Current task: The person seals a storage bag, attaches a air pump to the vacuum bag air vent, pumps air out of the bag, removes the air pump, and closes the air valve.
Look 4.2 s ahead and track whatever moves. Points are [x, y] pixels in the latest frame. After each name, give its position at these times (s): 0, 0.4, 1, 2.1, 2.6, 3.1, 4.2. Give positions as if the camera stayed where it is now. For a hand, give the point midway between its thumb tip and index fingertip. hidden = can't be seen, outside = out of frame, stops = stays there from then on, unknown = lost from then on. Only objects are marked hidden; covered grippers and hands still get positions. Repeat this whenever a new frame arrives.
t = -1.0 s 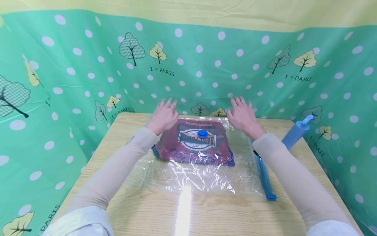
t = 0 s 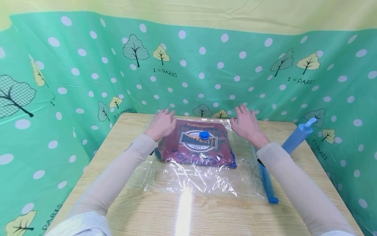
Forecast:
left hand: [172, 114] [167, 116] [158, 124] [130, 143] [131, 145] [130, 148] [126, 152]
right hand: [233, 111] [235, 113] [238, 121] [258, 147] [265, 162] [267, 170] [264, 175]

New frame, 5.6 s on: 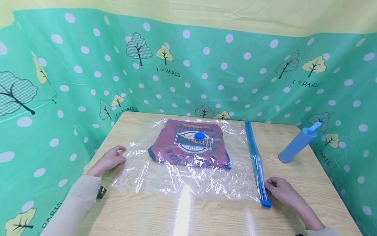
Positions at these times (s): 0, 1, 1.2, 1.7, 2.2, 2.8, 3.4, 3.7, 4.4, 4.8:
clear vacuum storage bag with folded clothes: [191, 151] [186, 151] [186, 151] [186, 151] [182, 151] [179, 150] [178, 151] [176, 150] [171, 150] [169, 150]
small blue zipper slider clip: [266, 204] [260, 202] [260, 202] [260, 201] [255, 199] [252, 200] [250, 200] [247, 200] [241, 199] [237, 199]
left hand: [121, 155] [115, 156] [115, 155] [116, 156] [111, 157] [107, 157] [105, 158] [103, 158] [97, 158] [95, 158]
right hand: [265, 186] [259, 185] [258, 185] [259, 186] [254, 186] [252, 186] [250, 188] [247, 188] [240, 187] [237, 187]

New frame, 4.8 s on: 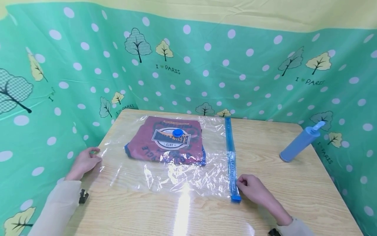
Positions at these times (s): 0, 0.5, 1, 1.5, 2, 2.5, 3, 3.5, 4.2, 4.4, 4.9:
small blue zipper slider clip: [236, 199] [236, 199] [237, 197] [238, 191] [236, 178] [228, 170] [225, 163] stops
left hand: [94, 155] [94, 151] [116, 142] [160, 148] [203, 167] [222, 176] [220, 166] [220, 163] [219, 161] stops
right hand: [236, 187] [235, 187] [236, 186] [236, 179] [234, 165] [230, 156] [228, 156] [220, 162] stops

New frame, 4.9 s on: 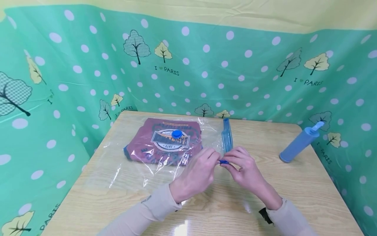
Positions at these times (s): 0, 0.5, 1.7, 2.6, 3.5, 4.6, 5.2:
small blue zipper slider clip: [224, 162] [225, 163] [226, 155] [224, 152] [226, 143] [227, 138] [227, 137]
right hand: [219, 164] [222, 165] [224, 157] [222, 153] [223, 144] [224, 140] [225, 138]

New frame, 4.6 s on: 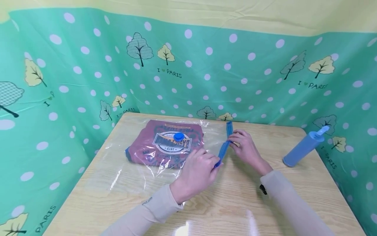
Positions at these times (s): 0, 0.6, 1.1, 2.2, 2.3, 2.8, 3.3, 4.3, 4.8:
small blue zipper slider clip: [229, 141] [229, 139] [231, 135] [231, 133] [231, 133] [232, 133] [231, 131] stops
left hand: [219, 164] [217, 162] [216, 161] [217, 162] [217, 162] [217, 162] [216, 160] [214, 159] [212, 160]
right hand: [227, 142] [227, 141] [229, 136] [229, 133] [229, 134] [229, 133] [229, 131] stops

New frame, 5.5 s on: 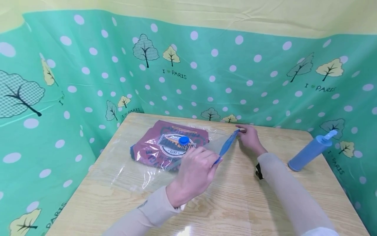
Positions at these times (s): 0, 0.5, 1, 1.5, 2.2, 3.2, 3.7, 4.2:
clear vacuum storage bag with folded clothes: [173, 151] [174, 151] [175, 151] [176, 151] [176, 152] [176, 154] [177, 154] [180, 155]
left hand: [220, 161] [227, 163] [234, 166] [239, 174] [240, 188] [139, 148] [111, 143] [115, 144]
right hand: [237, 129] [241, 129] [239, 136] [238, 145] [239, 152] [240, 156] [241, 157] [244, 158]

